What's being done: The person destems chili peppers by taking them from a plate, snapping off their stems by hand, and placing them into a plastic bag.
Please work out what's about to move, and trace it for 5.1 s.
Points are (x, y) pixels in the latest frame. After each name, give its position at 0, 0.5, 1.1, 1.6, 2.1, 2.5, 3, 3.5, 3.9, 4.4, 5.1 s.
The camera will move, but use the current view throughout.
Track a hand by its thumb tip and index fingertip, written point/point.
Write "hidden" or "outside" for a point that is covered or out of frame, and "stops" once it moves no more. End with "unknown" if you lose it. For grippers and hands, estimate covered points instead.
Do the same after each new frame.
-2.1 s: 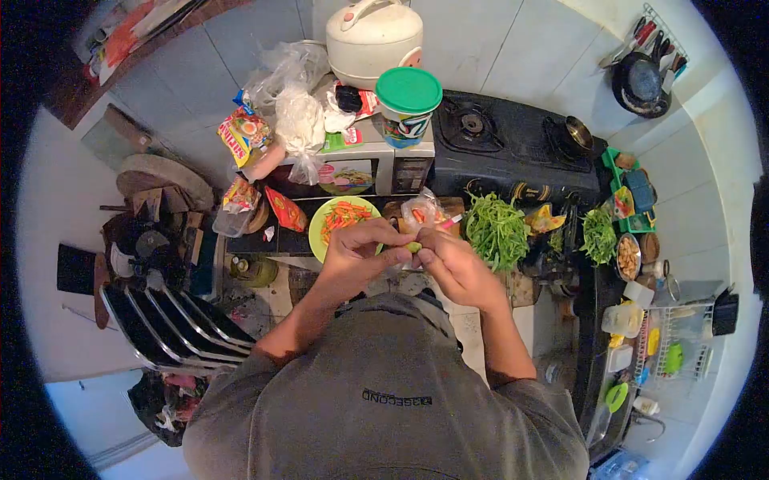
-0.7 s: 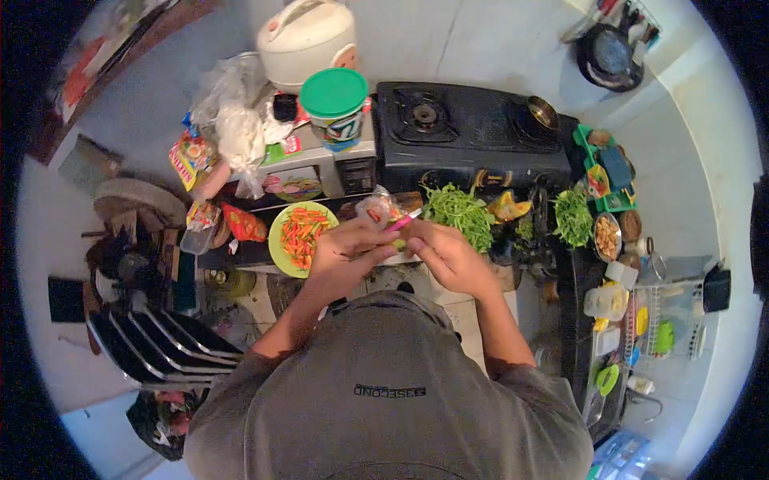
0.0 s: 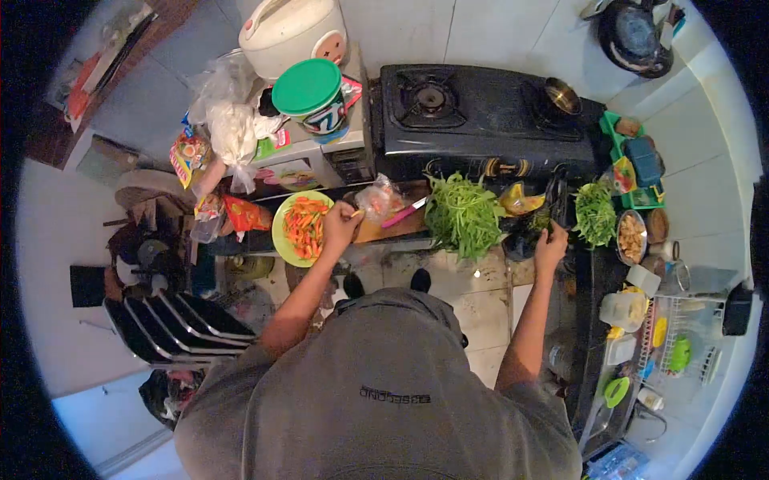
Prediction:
orange chili pepper: hidden hidden hidden hidden (359, 255) (362, 262) (348, 263) (352, 262) (356, 260) (367, 237) (355, 229)
left hand: (361, 214)/(352, 212) (337, 216)/(331, 214) (333, 217)/(330, 215) (361, 251)/(362, 238) (357, 262)/(361, 242) (357, 271)/(364, 250) (349, 269)/(353, 247) (352, 268)/(353, 249) (353, 267)/(356, 246) (361, 240)/(378, 237) (370, 223)/(368, 224)
right hand: (545, 231)/(552, 221) (540, 239)/(545, 234) (506, 247)/(507, 245) (371, 244)/(372, 229) (369, 258)/(373, 256) (372, 263)/(375, 265) (368, 265)/(371, 261) (363, 266)/(366, 260) (366, 259)/(368, 257) (408, 258)/(406, 255) (547, 227)/(554, 220)

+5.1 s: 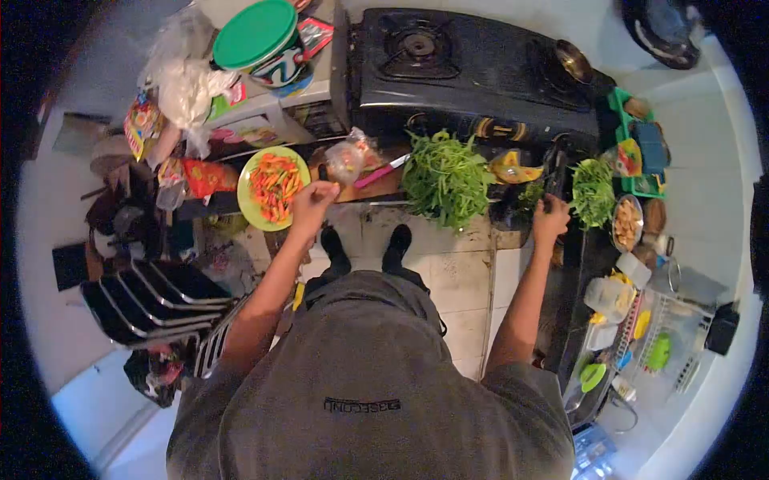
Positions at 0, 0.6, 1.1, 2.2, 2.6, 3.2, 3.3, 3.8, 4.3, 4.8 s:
yellow chili pepper: hidden hidden hidden (208, 208) (160, 241) (155, 261) (154, 261) (143, 275) (147, 294) (146, 295)
left hand: (338, 187)/(335, 188) (309, 186)/(302, 180) (288, 192)/(286, 181) (201, 211)/(208, 199) (158, 248)/(157, 220) (160, 261)/(148, 250) (159, 263)/(147, 251) (150, 276)/(136, 266) (153, 296)/(142, 287) (150, 300)/(141, 287)
right hand: (541, 202)/(550, 195) (537, 209)/(542, 207) (509, 195)/(518, 193) (207, 244)/(206, 222) (175, 255)/(174, 250) (168, 273)/(153, 264) (171, 277)/(150, 263) (144, 287)/(144, 277) (142, 303)/(159, 307) (147, 309)/(159, 310)

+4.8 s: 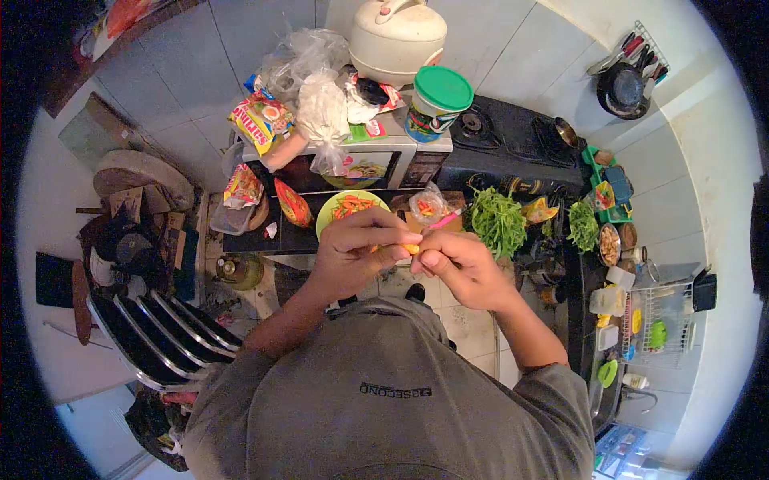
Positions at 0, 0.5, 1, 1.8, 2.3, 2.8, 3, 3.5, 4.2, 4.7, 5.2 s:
yellow chili pepper: (410, 248) (412, 219) (428, 234) hidden hidden hidden hidden hidden hidden hidden hidden
red chili pepper: hidden hidden hidden hidden hidden hidden hidden (467, 206) (483, 228) (482, 226) (486, 212)
left hand: (408, 256)/(418, 235) (404, 214)/(416, 215) (428, 221)/(429, 225) (421, 213)/(415, 209) (385, 237)/(382, 231) (383, 220)/(381, 217) (403, 202)/(403, 197) (465, 205)/(467, 192) (480, 233)/(487, 218) (480, 229)/(483, 217) (487, 211)/(487, 208)
right hand: (422, 258)/(417, 267) (453, 239)/(444, 237) (545, 236)/(542, 235) (567, 241)/(569, 238) (570, 232)/(570, 231) (544, 228)/(544, 227) (508, 225)/(506, 220) (477, 218)/(476, 212) (496, 232)/(490, 234) (508, 234)/(503, 227) (540, 227)/(536, 223)

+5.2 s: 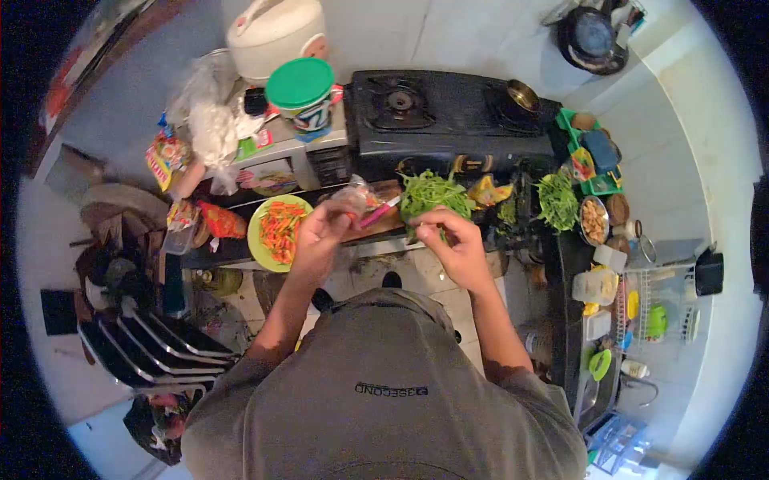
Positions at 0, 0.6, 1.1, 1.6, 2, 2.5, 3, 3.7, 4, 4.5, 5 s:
red chili pepper: (350, 217) (333, 218) hidden hidden hidden hidden hidden hidden hidden hidden hidden
orange chili pepper: hidden hidden hidden hidden hidden hidden (266, 253) (252, 299) (262, 297) (297, 232) hidden
left hand: (349, 217)/(354, 212) (342, 216)/(337, 208) (325, 224)/(324, 215) (301, 255)/(290, 244) (298, 257)/(291, 247) (298, 251)/(293, 245) (273, 257)/(269, 245) (248, 307)/(250, 297) (258, 302)/(257, 293) (295, 235)/(302, 232) (350, 209)/(350, 201)
right hand: (419, 231)/(417, 224) (521, 214)/(529, 209) (517, 226)/(520, 228) (462, 214)/(465, 213) (404, 232)/(408, 230) (357, 246)/(361, 244) (278, 254)/(282, 245) (254, 302)/(271, 307) (269, 301)/(280, 311) (327, 274)/(324, 272) (477, 249)/(472, 249)

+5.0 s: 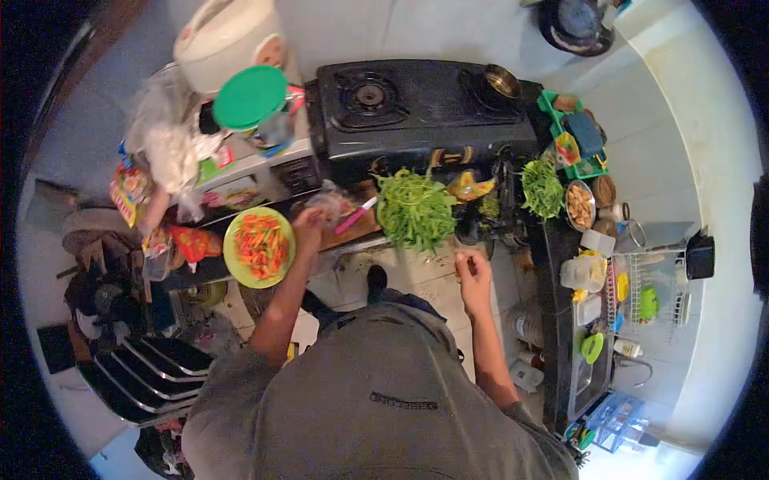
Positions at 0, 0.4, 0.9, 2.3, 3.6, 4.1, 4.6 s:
red chili pepper: hidden hidden hidden hidden (344, 249) (327, 258) (328, 269)
left hand: (325, 217)/(324, 209) (306, 231)/(305, 227) (278, 265)/(277, 260) (281, 240)/(279, 236) (342, 258)/(338, 240) (341, 264)/(335, 248) (340, 281)/(336, 263)
right hand: (460, 256)/(455, 255) (504, 208)/(512, 198) (493, 241)/(500, 238) (399, 270)/(402, 267) (367, 250)/(368, 239) (360, 263)/(354, 255) (353, 270)/(351, 268)

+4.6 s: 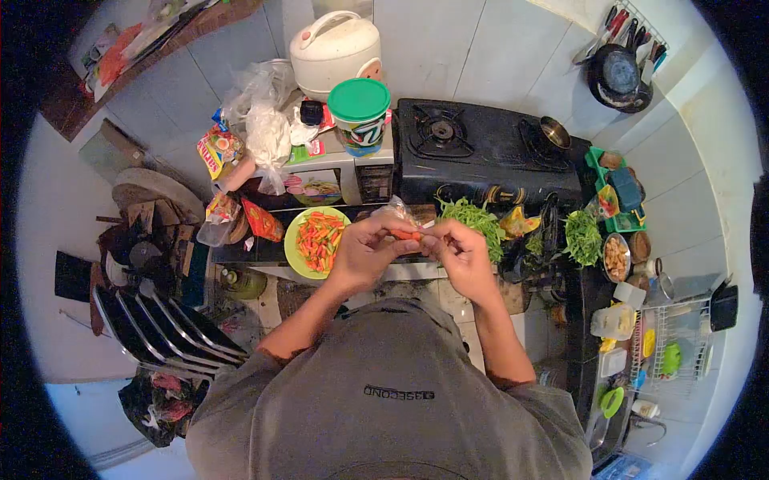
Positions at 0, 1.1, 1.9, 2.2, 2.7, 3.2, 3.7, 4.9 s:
red chili pepper: (406, 235) (373, 235) hidden hidden hidden hidden hidden hidden
red chili pepper: hidden hidden hidden hidden hidden hidden (336, 272) (410, 242)
left hand: (414, 247)/(413, 232) (380, 236)/(378, 233) (381, 239)/(377, 236) (341, 253)/(335, 247) (351, 244)/(348, 240) (354, 235)/(352, 231) (338, 281)/(341, 265) (412, 245)/(423, 241)
right hand: (427, 239)/(424, 239) (484, 251)/(481, 251) (551, 241)/(553, 240) (535, 246)/(535, 247) (505, 253)/(505, 252) (404, 248)/(407, 246) (346, 272)/(350, 287) (472, 256)/(464, 268)

